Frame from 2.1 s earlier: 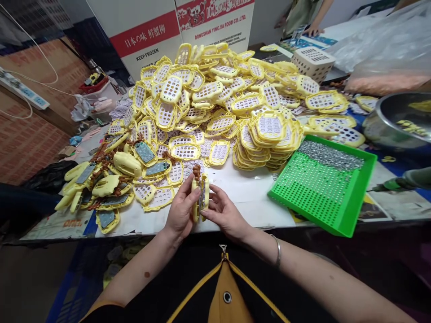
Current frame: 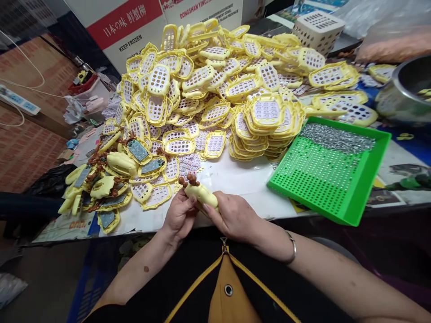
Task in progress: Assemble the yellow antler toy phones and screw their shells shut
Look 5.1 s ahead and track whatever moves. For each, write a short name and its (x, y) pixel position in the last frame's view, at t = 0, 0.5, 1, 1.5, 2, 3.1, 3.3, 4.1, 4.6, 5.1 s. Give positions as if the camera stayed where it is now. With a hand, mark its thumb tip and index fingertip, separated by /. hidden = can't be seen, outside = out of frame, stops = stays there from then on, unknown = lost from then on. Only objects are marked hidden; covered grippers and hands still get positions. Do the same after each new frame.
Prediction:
yellow antler toy phone: (201, 195) (212, 195) (218, 201) (217, 192) (213, 190) (205, 191) (199, 173) (202, 194) (207, 191) (249, 196)
dark electric screwdriver: (416, 181) (416, 181) (416, 181) (416, 181) (416, 181) (416, 181) (416, 181) (416, 181) (416, 181) outside
left hand: (199, 194)/(196, 184) (210, 203)/(206, 189) (211, 209)/(223, 194) (211, 198)/(215, 185) (209, 195)/(211, 183) (203, 194)/(207, 184) (187, 180)/(192, 176) (194, 196)/(194, 183) (209, 191)/(211, 179) (258, 186)/(257, 183)
right hand: (204, 206)/(209, 204) (216, 197)/(213, 195) (219, 207)/(218, 199) (218, 196)/(219, 191) (216, 188)/(219, 186) (210, 194)/(206, 185) (212, 191)/(218, 177) (208, 210)/(208, 201) (212, 202)/(206, 199) outside

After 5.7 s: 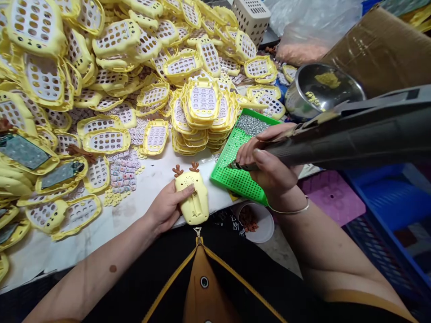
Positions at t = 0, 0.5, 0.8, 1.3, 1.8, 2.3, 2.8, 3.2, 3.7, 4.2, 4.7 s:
yellow antler toy phone: (192, 197) (193, 197) (193, 197) (193, 197) (194, 200) (193, 202) (192, 203) (194, 201) (194, 203) (195, 206) (192, 202)
dark electric screwdriver: (343, 139) (324, 141) (322, 139) (320, 138) (300, 184) (292, 181) (305, 192) (313, 136) (311, 145) (291, 186) (286, 181)
left hand: (199, 187)/(197, 179) (198, 189)/(198, 178) (198, 189)/(198, 180) (199, 192)/(199, 179) (201, 195)/(201, 181) (202, 198)/(201, 183) (201, 196)/(201, 184) (199, 196)/(199, 183) (202, 195)/(203, 188) (206, 198)/(204, 191) unknown
right hand: (254, 155)/(260, 141) (239, 158)/(246, 143) (246, 155)/(253, 142) (242, 156)/(248, 142) (251, 197)/(257, 175) (207, 198)/(217, 189) (237, 202)/(244, 187) (240, 153)/(246, 141) (244, 156)/(250, 144) (219, 201)/(224, 182) (184, 207)/(198, 194)

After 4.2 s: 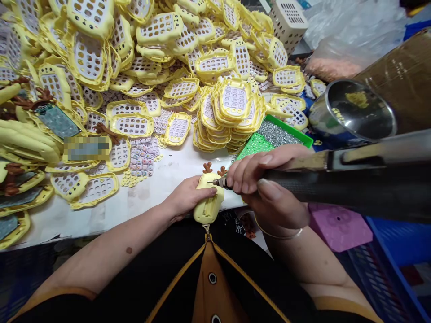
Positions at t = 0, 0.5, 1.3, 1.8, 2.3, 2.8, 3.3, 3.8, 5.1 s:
yellow antler toy phone: (209, 197) (207, 193) (205, 187) (204, 182) (201, 180) stops
dark electric screwdriver: (343, 178) (333, 175) (396, 160) (379, 154) (382, 225) (361, 226) (396, 189) (368, 148) (335, 254)
right hand: (259, 186)/(268, 168) (215, 190)/(231, 180) (293, 158)/(300, 150) (279, 155)/(288, 146) (296, 223)/(309, 206) (243, 219)/(260, 210) (317, 184)/(326, 170) (280, 153)/(285, 143) (214, 231)/(232, 225)

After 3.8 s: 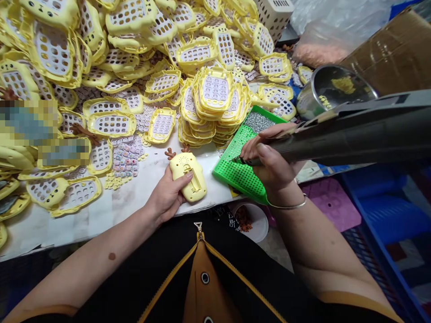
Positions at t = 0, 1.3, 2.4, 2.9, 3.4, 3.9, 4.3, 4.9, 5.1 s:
yellow antler toy phone: (188, 177) (186, 178) (147, 219) (129, 214) outside hidden hidden hidden hidden
dark electric screwdriver: (343, 136) (316, 222) stops
yellow back shell with circuit board: (64, 153) (64, 153) (64, 153) (64, 153) (64, 153) (73, 159) (76, 159) (85, 183) (105, 187)
brown plastic antlers: (86, 135) (86, 135) (86, 135) (86, 135) (86, 135) (86, 135) (89, 140) (106, 159) (117, 183)
left hand: (195, 173)/(186, 158) (190, 171)/(184, 162) (141, 233)/(152, 195) (123, 226)/(137, 199) (6, 313)/(28, 262) (76, 176)/(70, 158) (78, 169)/(77, 157) (59, 192)/(53, 174) (69, 180)/(95, 165)
right hand: (259, 147)/(263, 136) (187, 235)/(207, 227) (180, 277)/(178, 218) (135, 235)/(139, 215) (128, 230)/(133, 213) (121, 224)/(127, 217) (83, 145)/(87, 146) (85, 173)/(92, 164) (96, 198)/(89, 190)

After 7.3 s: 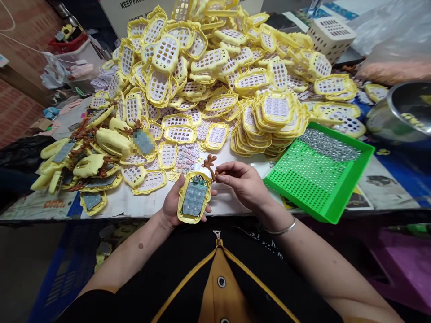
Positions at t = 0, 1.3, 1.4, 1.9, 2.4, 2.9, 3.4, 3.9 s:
yellow back shell with circuit board: (194, 198) (197, 200) (197, 200) (193, 196) (193, 196) (187, 177) (173, 174) (179, 188)
brown plastic antlers: (211, 166) (211, 174) (211, 173) (205, 172) (205, 171) (185, 150) (168, 147) (171, 154)
yellow front shell with keypad: (216, 135) (216, 135) (216, 135) (216, 135) (216, 135) (216, 135) (203, 169) (208, 177)
left hand: (184, 174)/(210, 183) (192, 175)/(217, 193) (193, 176)/(217, 193) (187, 171)/(213, 188) (185, 171)/(211, 185) (162, 171)/(200, 167) (152, 169)/(187, 160) (149, 174)/(190, 161)
right hand: (217, 178)/(218, 170) (207, 176)/(205, 173) (206, 177)/(205, 175) (213, 167)/(209, 170) (222, 169)/(219, 164) (220, 152)/(216, 155) (217, 187)/(209, 186) (226, 193)/(213, 177)

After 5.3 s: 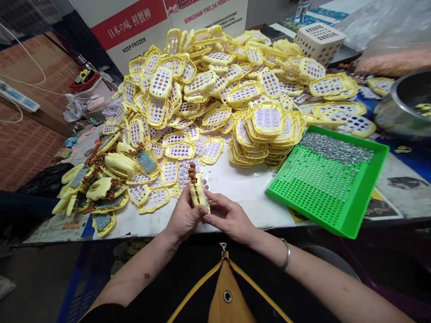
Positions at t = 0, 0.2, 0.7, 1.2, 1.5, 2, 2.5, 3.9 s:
yellow back shell with circuit board: (195, 192) (196, 196) (197, 194) (204, 202) (212, 206) (212, 203) (214, 197) (224, 196)
brown plastic antlers: (192, 172) (191, 174) (189, 171) (197, 175) (203, 183) (204, 184) (215, 186) hidden
yellow front shell with keypad: (202, 193) (203, 195) (203, 194) (207, 204) (214, 207) (214, 205) (214, 195) (224, 194)
left hand: (204, 208)/(202, 181) (190, 195)/(205, 181) (188, 183)/(206, 178) (206, 191)/(204, 183) (205, 190)/(208, 184) (210, 195)/(208, 185) (218, 205)/(215, 191) (217, 202)/(220, 192)
right hand: (204, 219)/(201, 191) (203, 220)/(202, 189) (201, 218)/(200, 190) (212, 203)/(205, 195) (213, 198)/(205, 194) (213, 196)/(209, 199) (223, 199)/(219, 186) (223, 196)/(226, 192)

